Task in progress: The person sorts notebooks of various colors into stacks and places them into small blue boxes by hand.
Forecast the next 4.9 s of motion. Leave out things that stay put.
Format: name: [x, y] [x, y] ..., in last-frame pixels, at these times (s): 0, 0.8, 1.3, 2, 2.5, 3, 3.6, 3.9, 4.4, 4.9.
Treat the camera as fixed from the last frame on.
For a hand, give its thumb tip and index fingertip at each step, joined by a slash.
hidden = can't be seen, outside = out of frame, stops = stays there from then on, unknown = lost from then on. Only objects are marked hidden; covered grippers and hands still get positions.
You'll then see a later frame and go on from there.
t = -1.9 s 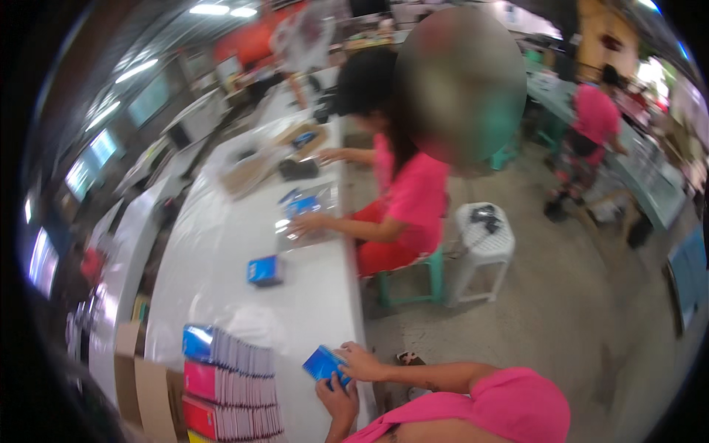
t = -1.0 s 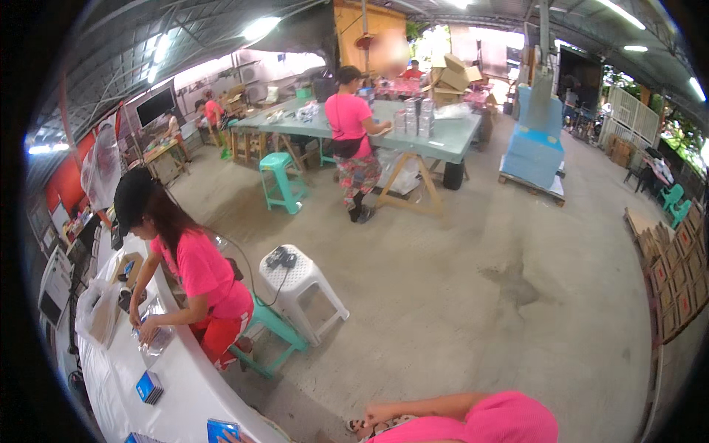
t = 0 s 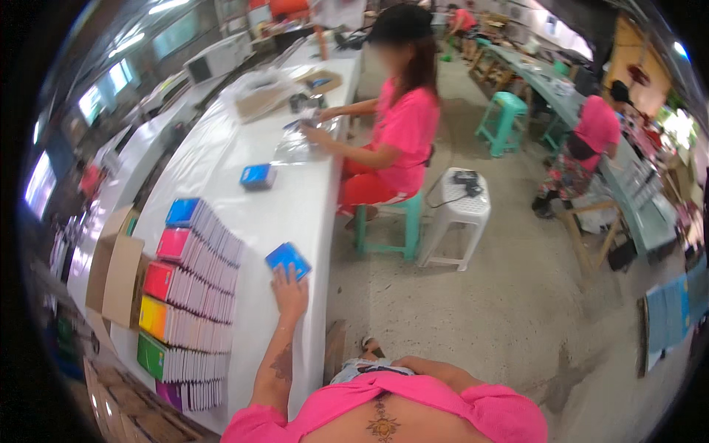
blue spiral notebook: [288, 261] [282, 261] [272, 268] [230, 225] [230, 225] [230, 225] [230, 225] hidden hidden hidden
red spiral notebook: [158, 279] [158, 279] [158, 279] [159, 282] [164, 307] [300, 280] [282, 265] hidden hidden hidden
yellow spiral notebook: [153, 317] [153, 317] [153, 317] [153, 316] [146, 307] [271, 276] [268, 274] hidden hidden hidden
pink spiral notebook: [173, 244] [173, 244] [173, 244] [173, 244] [173, 244] [173, 244] [207, 254] [276, 267] hidden hidden
red spiral notebook: hidden hidden hidden hidden hidden [165, 293] [160, 274] [282, 281] stops
yellow spiral notebook: hidden hidden hidden hidden hidden [155, 318] [155, 318] [155, 318] [154, 318] [143, 364]
left hand: [304, 279]/[291, 263] [309, 283]/[294, 268] [308, 281]/[290, 271] [176, 325]/[156, 314] [143, 339]/[132, 331] [267, 274]/[258, 271] [177, 288]/[164, 280] [265, 267]/[265, 284] [180, 328]/[167, 324] [166, 414]/[158, 403]
right hand: [383, 372]/[386, 368] [368, 315]/[373, 297] [291, 266]/[282, 256] [176, 289]/[163, 289] [174, 280]/[164, 281] [282, 257]/[275, 267] [236, 256]/[222, 258] [297, 273]/[287, 274] [205, 287]/[198, 287] [180, 314]/[170, 312]

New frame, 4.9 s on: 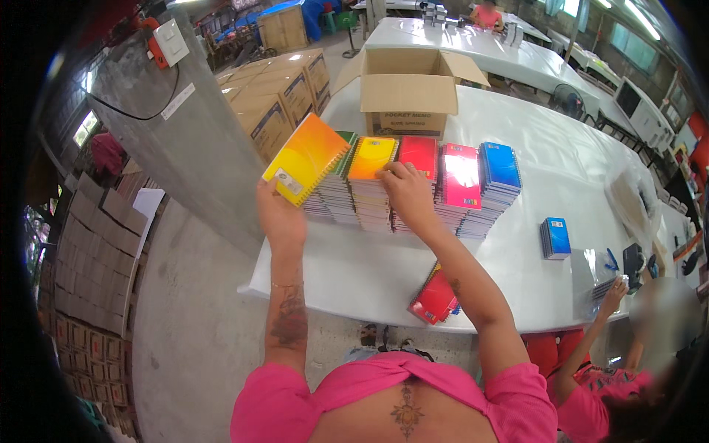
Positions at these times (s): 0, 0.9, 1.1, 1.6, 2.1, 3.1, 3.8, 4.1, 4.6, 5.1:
pink spiral notebook: hidden [461, 269] [460, 256] [447, 252] [447, 252] hidden hidden hidden hidden hidden
red spiral notebook: [434, 298] [437, 312] hidden hidden hidden hidden hidden hidden hidden hidden
yellow spiral notebook: [306, 158] [434, 282] [449, 276] [439, 279] [439, 279] hidden hidden hidden hidden hidden
green spiral notebook: [328, 153] [328, 153] [328, 153] [328, 153] [386, 262] hidden hidden hidden hidden hidden
purple spiral notebook: [297, 166] [297, 166] [297, 166] [297, 166] [298, 164] [430, 303] hidden hidden hidden hidden
bundle of assorted notebooks: hidden hidden hidden hidden hidden [442, 280] [443, 300] [444, 306] [441, 324] [410, 385]
left hand: [266, 179]/[276, 167] [427, 289]/[426, 267] [442, 287]/[432, 266] [333, 208]/[333, 191] [287, 167]/[280, 168] [428, 285]/[442, 272] [431, 310]/[458, 271] [430, 327]/[463, 293] [424, 334]/[448, 309] [384, 378]/[406, 395]
right hand: [386, 182]/[384, 170] [448, 289]/[469, 278] [447, 280]/[461, 266] [368, 265]/[389, 232] [426, 273]/[403, 252] [433, 288]/[460, 275] [424, 304]/[460, 295] [420, 308]/[456, 293] [432, 343]/[447, 326] [432, 397]/[425, 379]

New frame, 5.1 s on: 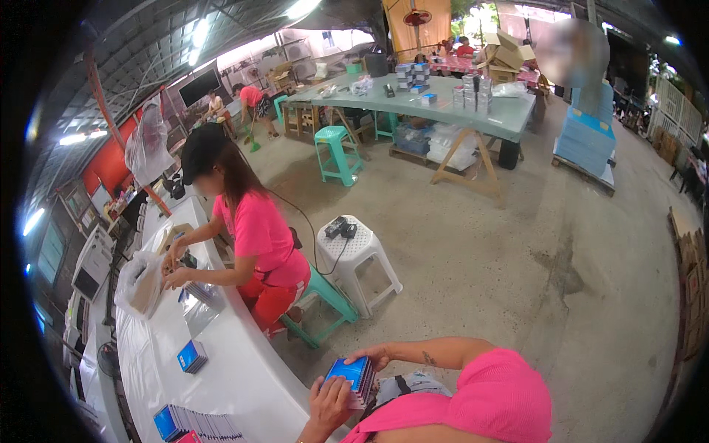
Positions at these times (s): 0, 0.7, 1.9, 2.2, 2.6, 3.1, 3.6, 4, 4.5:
bundle of assorted notebooks: [349, 381] [352, 367] [471, 358] [486, 351] [490, 353] [504, 370] [415, 404] [322, 382] [221, 345]
left hand: [361, 401]/[345, 381] [332, 380]/[342, 376] outside outside unknown
right hand: [344, 358]/[343, 373] [350, 341]/[343, 347] [473, 351]/[465, 355] [484, 345]/[475, 350] [487, 347]/[477, 350] [498, 361]/[483, 368] [410, 378]/[391, 387] [323, 350]/[307, 362] [219, 328]/[222, 328]

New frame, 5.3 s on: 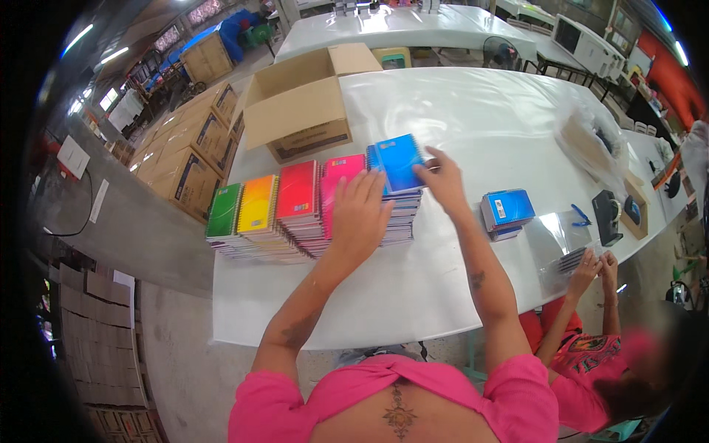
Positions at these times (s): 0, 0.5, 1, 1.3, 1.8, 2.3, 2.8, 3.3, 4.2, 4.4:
blue spiral notebook: [398, 164] [385, 285] [282, 345] [282, 345] [282, 345] [282, 345] [282, 345] [282, 345] hidden hidden
pink spiral notebook: [339, 188] [339, 188] [340, 192] [379, 285] hidden hidden hidden hidden hidden hidden
red spiral notebook: [298, 189] [298, 189] [294, 190] [316, 245] [355, 322] [355, 322] hidden hidden hidden hidden
yellow spiral notebook: [257, 204] [257, 204] [257, 204] [257, 204] [251, 208] [320, 270] [369, 311] [344, 312] [344, 312] hidden
green spiral notebook: [224, 210] [224, 210] [224, 210] [224, 210] [224, 210] [206, 220] [301, 344] [295, 365] stops
red spiral notebook: hidden hidden hidden hidden [285, 197] [285, 197] [285, 197] [285, 197] [311, 229] [374, 306]
green spiral notebook: hidden hidden hidden hidden hidden hidden [215, 218] [215, 218] [217, 216] [239, 250]
left hand: [387, 200]/[387, 180] [371, 306]/[383, 292] [302, 220]/[301, 197] [312, 278]/[321, 265] [267, 236]/[258, 220] [236, 250]/[234, 231] [331, 286]/[326, 289] [297, 250]/[291, 234] [206, 240]/[205, 228] [229, 276]/[227, 260]
right hand: [421, 169]/[428, 151] [410, 309]/[411, 290] [353, 234]/[343, 212] [409, 283]/[403, 277] [321, 253]/[317, 237] [333, 269]/[327, 248] [381, 282]/[373, 273] [326, 236]/[317, 221] [340, 260]/[326, 246] [382, 327]/[376, 313]

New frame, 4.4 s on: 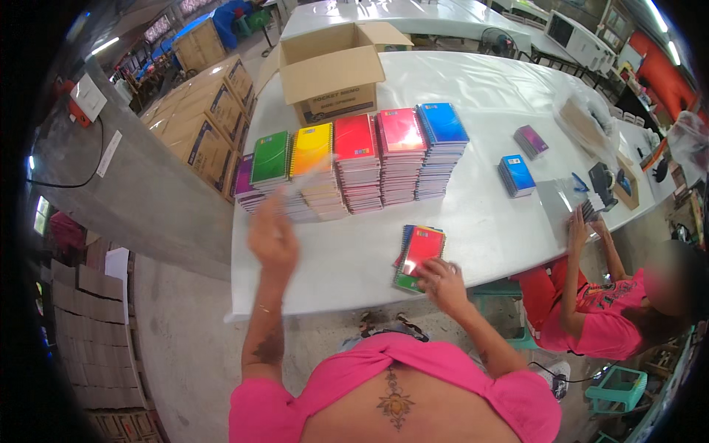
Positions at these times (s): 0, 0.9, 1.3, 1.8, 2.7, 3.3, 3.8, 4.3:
green spiral notebook: [408, 281] [392, 282] [381, 281] [403, 280] hidden hidden hidden hidden
red spiral notebook: [422, 251] [429, 232] [424, 232] hidden hidden hidden hidden hidden
green spiral notebook: [305, 179] [415, 246] [409, 245] hidden hidden hidden hidden hidden
purple spiral notebook: [245, 175] [245, 175] [227, 177] [410, 256] hidden hidden hidden hidden
bundle of assorted notebooks: hidden hidden hidden hidden [421, 246] [422, 245] [443, 264] [517, 182]
left hand: [288, 211]/[288, 192] [232, 185]/[222, 186] [216, 185]/[210, 189] [419, 244]/[430, 232] [419, 265]/[409, 229] [437, 270]/[434, 221] [436, 281]/[442, 253] [466, 245]/[484, 220]
right hand: [428, 275]/[423, 259] [423, 250]/[436, 232] [412, 247]/[425, 226] [448, 229]/[434, 233] [411, 264]/[436, 228] [414, 265]/[430, 234] [476, 254]/[454, 241] [535, 179]/[527, 175]

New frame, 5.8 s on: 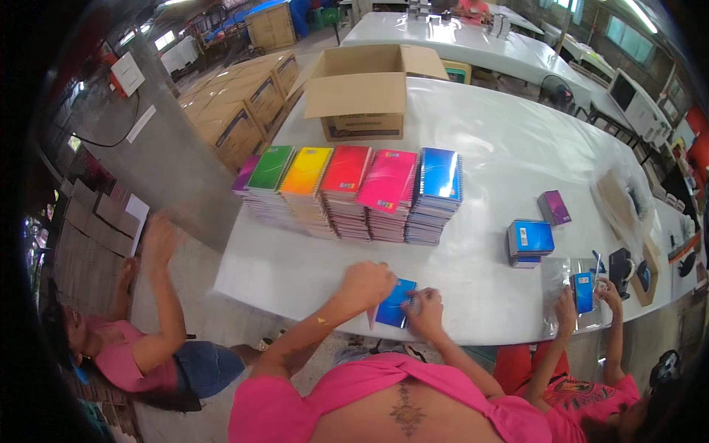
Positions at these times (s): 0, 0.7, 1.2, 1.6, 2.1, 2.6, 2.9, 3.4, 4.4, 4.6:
pink spiral notebook: [384, 186] [386, 276] [370, 290] [370, 290] [370, 290] [370, 290] [370, 290] hidden hidden hidden
yellow spiral notebook: [306, 171] [329, 240] [375, 307] stops
green spiral notebook: [270, 167] [270, 167] [270, 167] [332, 223] [404, 306] [399, 317] [399, 317] hidden hidden hidden
green spiral notebook: hidden hidden hidden [260, 170] [338, 238] [372, 303] [372, 303] hidden hidden hidden
blue spiral notebook: [440, 174] [440, 174] [440, 174] [440, 174] [440, 174] [441, 171] [461, 227] [417, 319] [407, 326] [408, 326]
red spiral notebook: hidden [351, 168] [351, 168] [351, 168] [351, 168] [352, 165] [344, 171] [412, 299] stops
purple spiral notebook: [245, 174] [245, 174] [245, 174] [245, 174] [245, 174] [245, 174] [245, 174] [245, 174] [263, 167] [265, 166]
left hand: [390, 276]/[383, 272] [316, 233]/[318, 219] [343, 240]/[341, 227] [299, 246]/[310, 235] [329, 275]/[334, 264] [339, 188]/[347, 170] [317, 197]/[321, 184] [330, 259]/[329, 241] [246, 167]/[252, 171] [252, 174]/[248, 167]
right hand: [408, 303]/[414, 285] [423, 280]/[417, 275] [418, 274]/[406, 267] [337, 225]/[343, 209] [412, 308]/[436, 297] [438, 206]/[439, 183] [462, 238]/[461, 227] [439, 301]/[443, 289] [431, 293]/[437, 287] [430, 293]/[437, 286]

